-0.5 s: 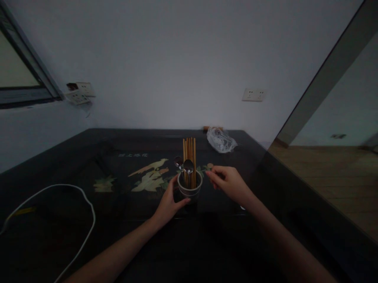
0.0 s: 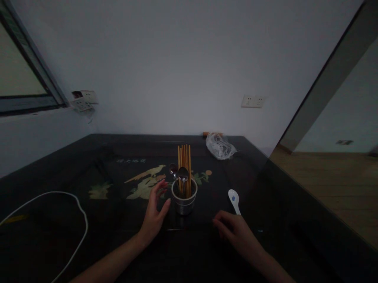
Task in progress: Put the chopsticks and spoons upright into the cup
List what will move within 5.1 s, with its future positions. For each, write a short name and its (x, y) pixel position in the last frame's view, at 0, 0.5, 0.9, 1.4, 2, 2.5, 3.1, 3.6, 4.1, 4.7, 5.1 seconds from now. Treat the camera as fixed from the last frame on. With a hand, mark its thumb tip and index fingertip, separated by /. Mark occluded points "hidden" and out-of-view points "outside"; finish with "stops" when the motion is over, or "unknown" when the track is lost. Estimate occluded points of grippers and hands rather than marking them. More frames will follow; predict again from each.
white ceramic spoon: (234, 201) (234, 201) (234, 201) (235, 203) (249, 194) (189, 169) (182, 168) (188, 171) (190, 183) (193, 185) (192, 187)
left hand: (168, 197)/(164, 181) (215, 208)/(226, 196) (234, 196)/(228, 196) (234, 202)/(229, 202) (247, 191)/(243, 195) (192, 168)/(189, 172) (182, 178)/(187, 178) (189, 179)/(189, 181) (189, 190)/(189, 193) (191, 192)/(192, 193) (188, 192)/(185, 196)
right hand: (213, 222)/(216, 232) (209, 238)/(210, 246) (210, 245)/(209, 247) (209, 247)/(208, 246) (209, 246)/(209, 247) (210, 243)/(209, 247) (205, 201)/(200, 189) (201, 206)/(191, 183) (193, 213)/(183, 186) (189, 211)/(184, 188) (188, 210)/(184, 189)

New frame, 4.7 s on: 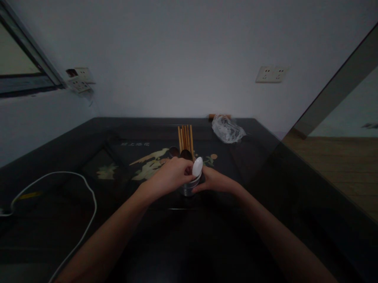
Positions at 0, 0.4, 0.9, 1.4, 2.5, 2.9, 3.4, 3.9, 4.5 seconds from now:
metal utensil cup: (190, 184) (189, 184) (188, 181) (187, 181) (208, 177) (234, 175) (243, 173) stops
white ceramic spoon: (197, 169) (195, 171) (191, 173) (191, 173) (213, 171) (239, 169) (249, 168) (252, 166) (252, 166)
metal spoon: (186, 156) (186, 156) (188, 157) (187, 158) (215, 156) (242, 155) (253, 154) (257, 153) (256, 152)
left hand: (194, 176)/(196, 177) (192, 176)/(189, 180) (188, 168)/(185, 169) (182, 160)/(179, 163) (193, 180)/(197, 181) (213, 192)/(220, 181) (225, 202)/(233, 182) (229, 201)/(237, 181) (228, 198)/(235, 184)
right hand: (192, 193)/(187, 171) (192, 193)/(188, 172) (192, 193)/(185, 168) (188, 198)/(183, 171) (206, 193)/(205, 173) (228, 188)/(228, 174) (237, 184)/(239, 172) (239, 181)/(243, 168) (250, 186)/(250, 170)

